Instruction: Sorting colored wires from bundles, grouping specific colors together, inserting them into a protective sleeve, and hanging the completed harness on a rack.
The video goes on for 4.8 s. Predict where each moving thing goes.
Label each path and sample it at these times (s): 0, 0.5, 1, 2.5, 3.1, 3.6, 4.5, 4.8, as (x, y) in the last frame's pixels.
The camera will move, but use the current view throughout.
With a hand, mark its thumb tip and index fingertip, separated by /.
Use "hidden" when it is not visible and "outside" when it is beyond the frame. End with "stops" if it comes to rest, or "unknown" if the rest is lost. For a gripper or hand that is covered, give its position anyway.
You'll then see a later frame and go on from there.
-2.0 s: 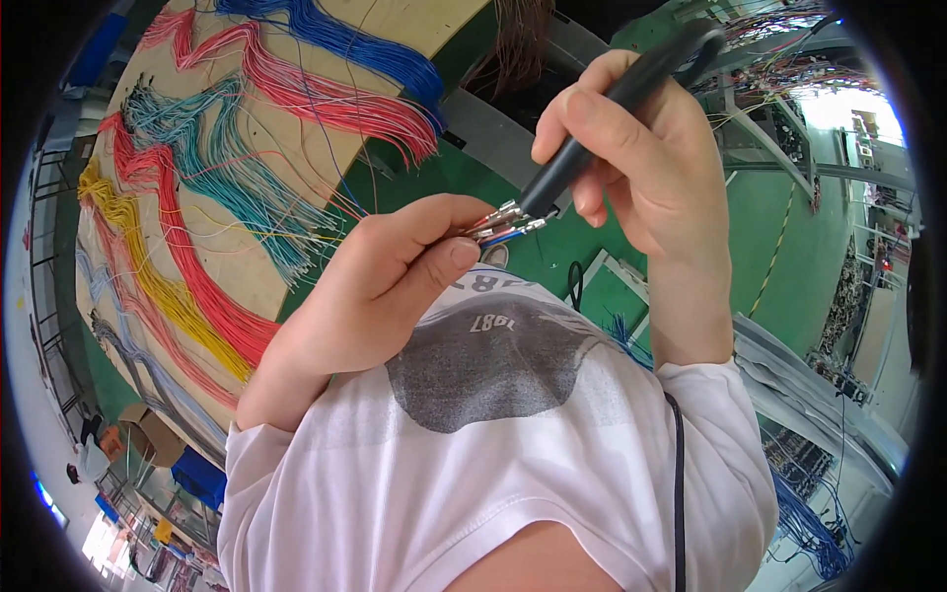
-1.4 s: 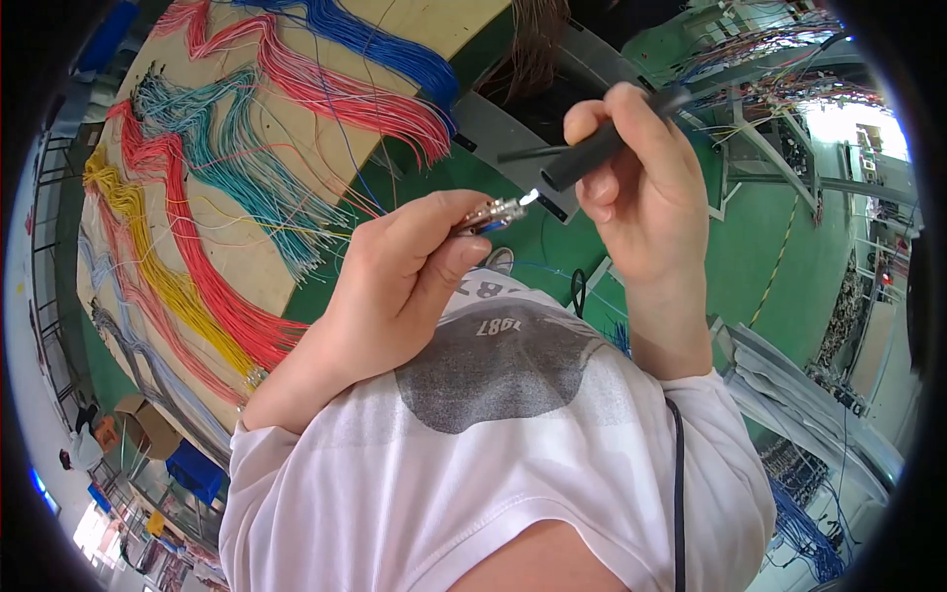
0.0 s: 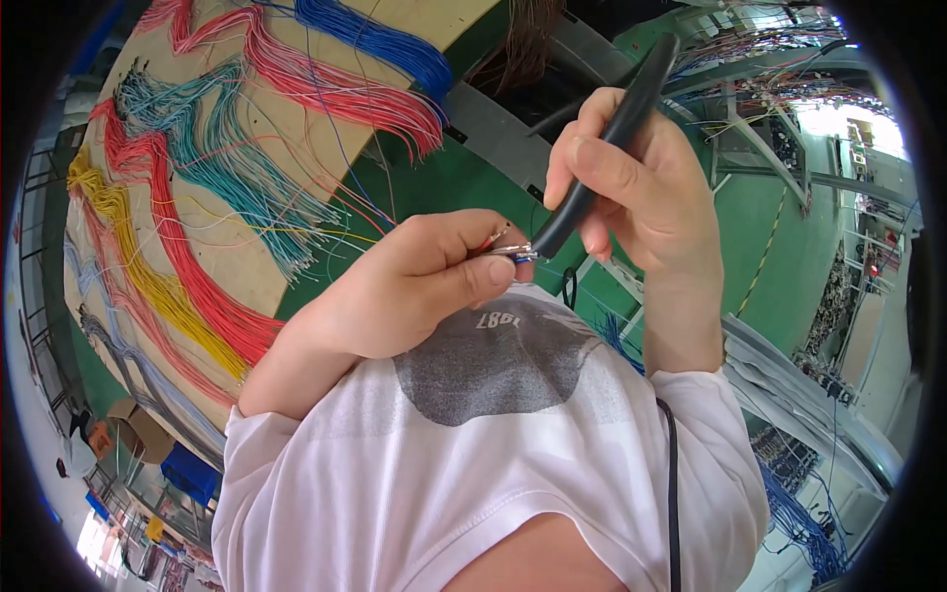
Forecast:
black protective sleeve: (636, 107) (635, 145) (648, 162) (681, 99) (836, 187) (865, 322) (832, 198) (861, 264)
multicolored wire bundle: (500, 255) (483, 181) (503, 192) (552, 200) (691, 243) (745, 288) (694, 258) (812, 392)
left hand: (514, 264)/(523, 273) (487, 202)/(490, 190) (516, 218)/(491, 212) (536, 183)/(520, 250) (604, 279)/(596, 278) (720, 313)/(682, 324) (665, 269)/(643, 281) (788, 417)/(761, 413)
right hand: (580, 145)/(587, 154) (607, 123)/(574, 130) (631, 137)/(590, 142) (628, 138)/(601, 146) (834, 250)/(818, 253) (857, 296)/(842, 297) (822, 226)/(794, 246) (889, 356)/(874, 370)

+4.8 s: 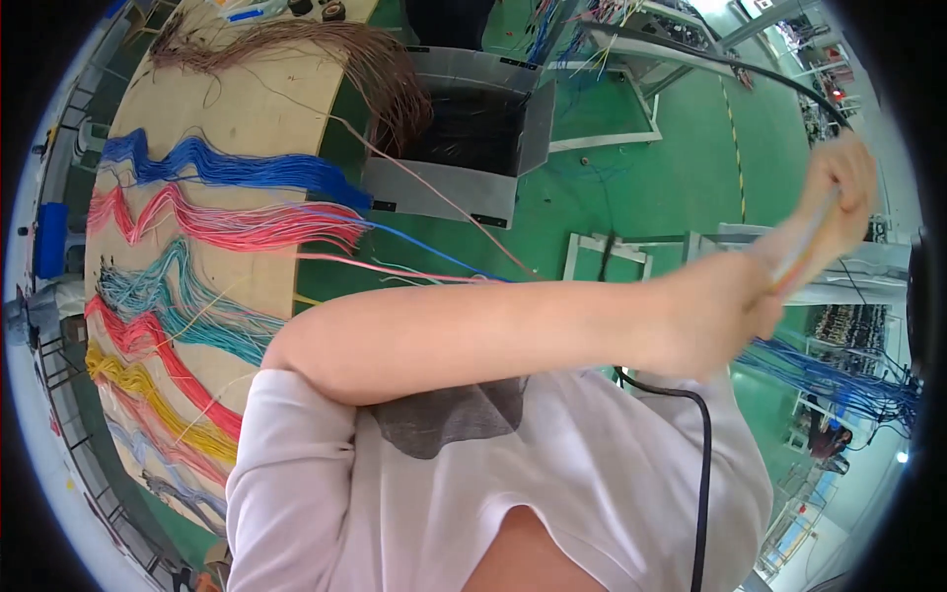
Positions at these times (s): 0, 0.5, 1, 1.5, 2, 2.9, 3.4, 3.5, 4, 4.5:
black protective sleeve: (769, 75) (827, 184) (769, 131) (680, 174) (661, 160) (672, 178) (678, 123) (640, 105) (438, 121) (387, 126)
multicolored wire bundle: (796, 259) (714, 204) (649, 180) (631, 174) (630, 172) (639, 195) (603, 244) (574, 281) (575, 272) (553, 269)
left hand: (766, 311)/(734, 323) (641, 230)/(617, 252) (625, 203)/(612, 218) (611, 201)/(598, 207) (612, 196)/(601, 213) (618, 234)/(610, 240) (596, 238)/(584, 257) (560, 214)/(580, 237) (257, 31)/(275, 20) (167, 45)/(190, 27)
right hand: (870, 148)/(863, 178) (821, 145)/(806, 159) (763, 121)/(742, 140) (747, 136)/(731, 159) (721, 109)/(708, 133) (737, 132)/(728, 167) (667, 145)/(648, 188) (629, 182)/(623, 221) (609, 244)/(628, 258) (580, 217)/(601, 235)

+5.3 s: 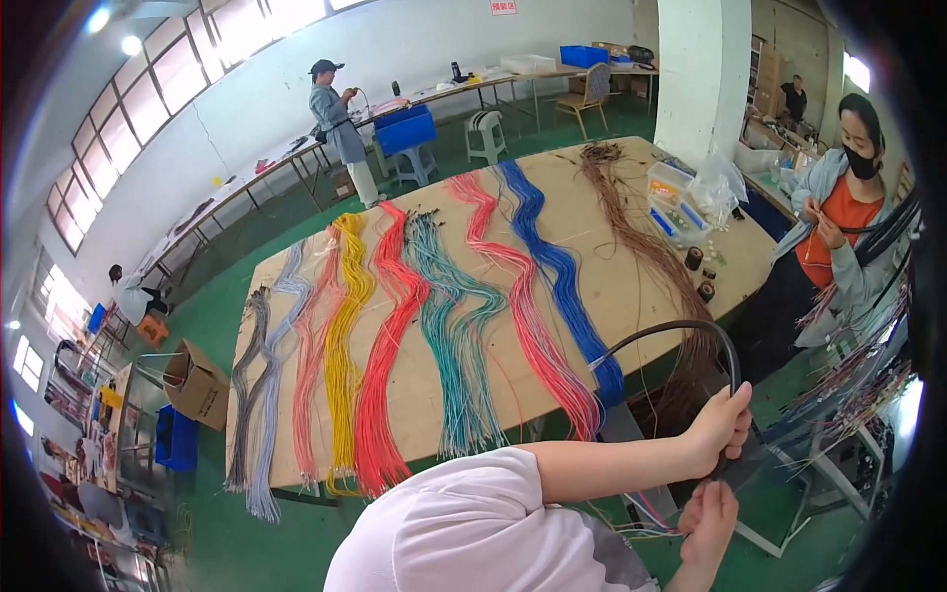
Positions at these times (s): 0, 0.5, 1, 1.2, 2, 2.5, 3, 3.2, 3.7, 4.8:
black protective sleeve: (722, 337) (748, 383) (761, 424) (749, 408) (785, 378) (902, 208) hidden (888, 202) (873, 260) (868, 217)
multicolored wire bundle: (654, 521) (673, 528) (699, 541) (702, 572) outside hidden hidden hidden hidden hidden
left hand: (746, 376)/(737, 401) (763, 400)/(751, 425) (716, 306)/(729, 321) (674, 245)/(688, 256) (614, 148)/(620, 158) (620, 32)/(629, 43) (714, 44)/(725, 57) (762, 117)/(768, 132) (790, 242)/(791, 252) (782, 230)/(779, 237)
right hand: (714, 483)/(700, 497) (734, 493)/(732, 477) (740, 530)/(729, 540) (748, 567)/(739, 576) unknown

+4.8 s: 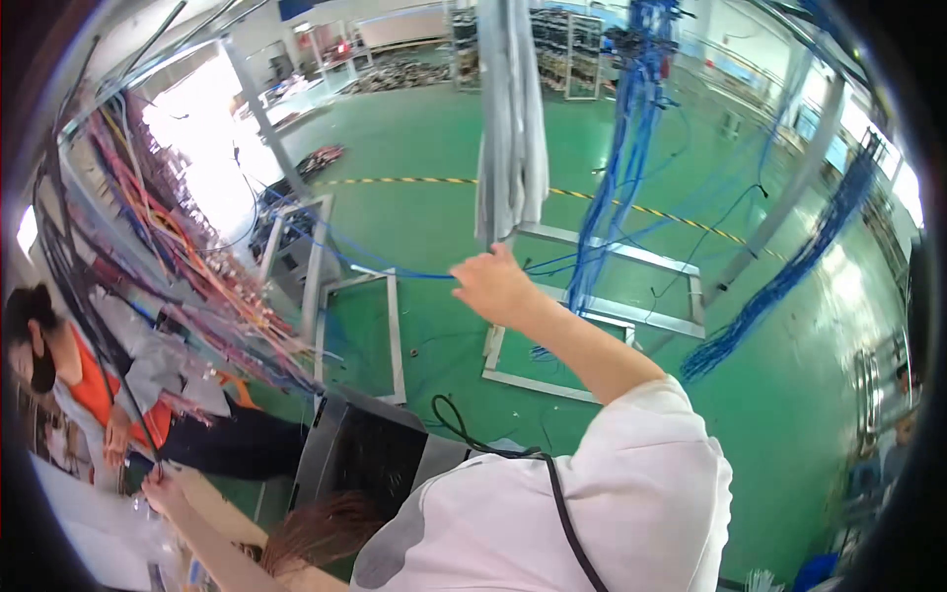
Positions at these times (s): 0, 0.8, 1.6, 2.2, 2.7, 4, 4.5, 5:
black protective sleeve: (92, 333) hidden (118, 291) (118, 291) (118, 291) hidden hidden hidden
multicolored wire bundle: (163, 222) hidden (204, 273) stops
blue wire with short black sleeve: (436, 275) (548, 259) (315, 516) (382, 459) (442, 260) (249, 130) (241, 132) (287, 83)
left hand: (145, 468)/(153, 471) (486, 308)/(481, 318) (375, 517)/(371, 520) (475, 481)/(473, 480) (262, 316)/(253, 322) (180, 190)/(195, 189) (187, 164)/(204, 162) (155, 209)/(164, 209)
right hand: (452, 281)/(453, 271) (451, 483)/(435, 457) (518, 426)/(527, 427) (514, 327)/(513, 333) (437, 261)/(437, 268) (248, 148)/(239, 153) (236, 151)/(225, 159) (300, 98)/(306, 110)

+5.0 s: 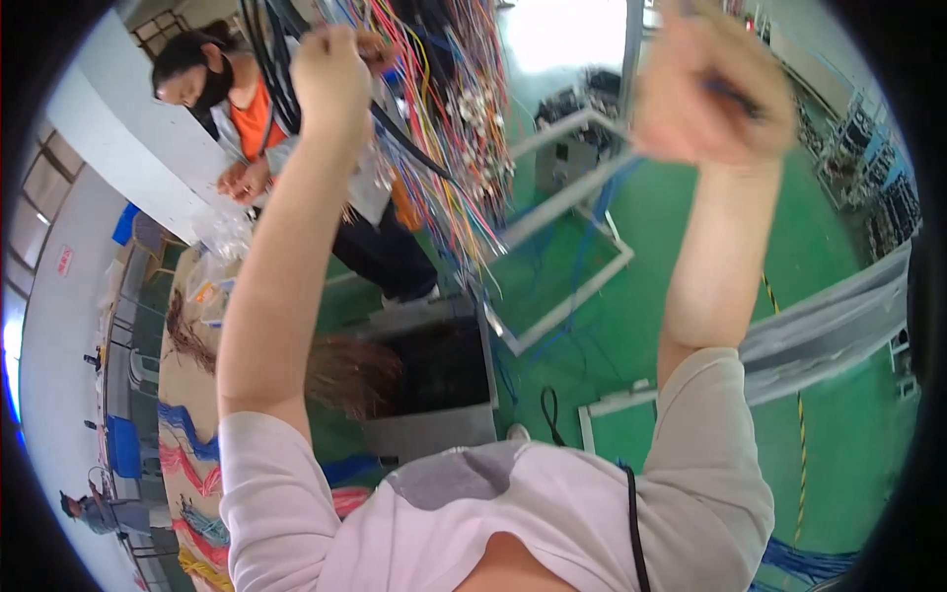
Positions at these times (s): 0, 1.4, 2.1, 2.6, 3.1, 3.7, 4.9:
blue wire with short black sleeve: (718, 89) outside outside outside outside outside hidden
left hand: (368, 32)/(386, 39) (476, 516)/(481, 513) (593, 572)/(594, 571) outside outside (579, 571)/(569, 571) (503, 591)/(512, 582)
right hand: (689, 76)/(683, 103) (701, 571)/(704, 552) outside outside outside unknown

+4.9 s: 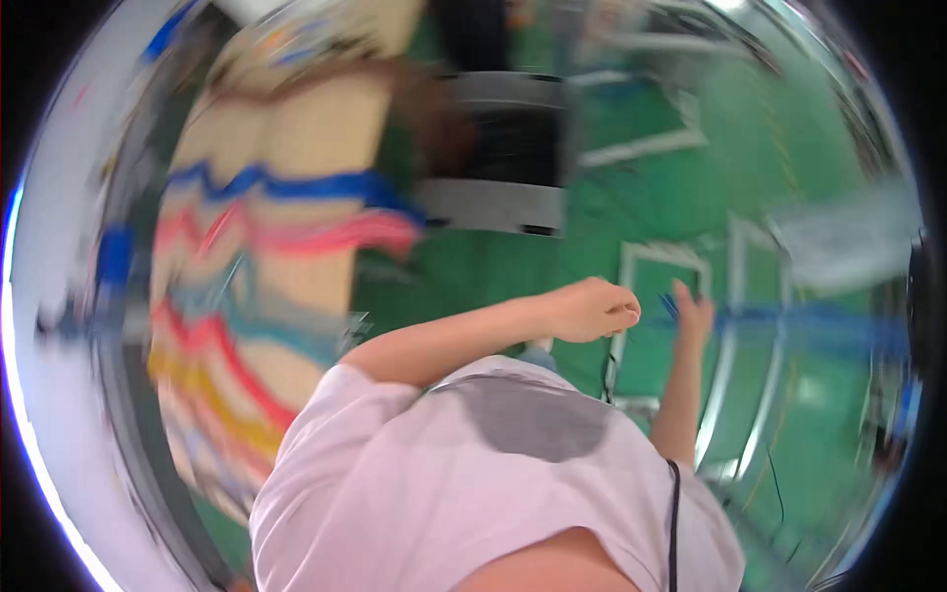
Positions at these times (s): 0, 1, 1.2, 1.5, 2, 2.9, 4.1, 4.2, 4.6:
single brown wire: hidden (422, 122) (426, 134) (392, 94) (331, 168) (301, 219) (278, 181) (280, 179) (320, 177)
single blue wire: hidden hidden hidden (358, 230) (341, 215) (313, 234) (277, 183) (280, 182) (318, 177)
left hand: (621, 318)/(622, 317) (390, 306)/(397, 306) (388, 246)/(395, 248) (368, 228)/(368, 236) (348, 212)/(355, 216) (314, 240)/(326, 233) (321, 244)/(332, 236) (316, 246)/(322, 236) (354, 230)/(365, 224)
right hand: (674, 282)/(691, 288) (419, 134)/(428, 135) (424, 139)/(430, 140) (395, 88)/(395, 94) (338, 189)/(342, 194) (304, 221)/(313, 244) (249, 124)/(241, 136) (252, 119)/(244, 131) (280, 119)/(274, 127)

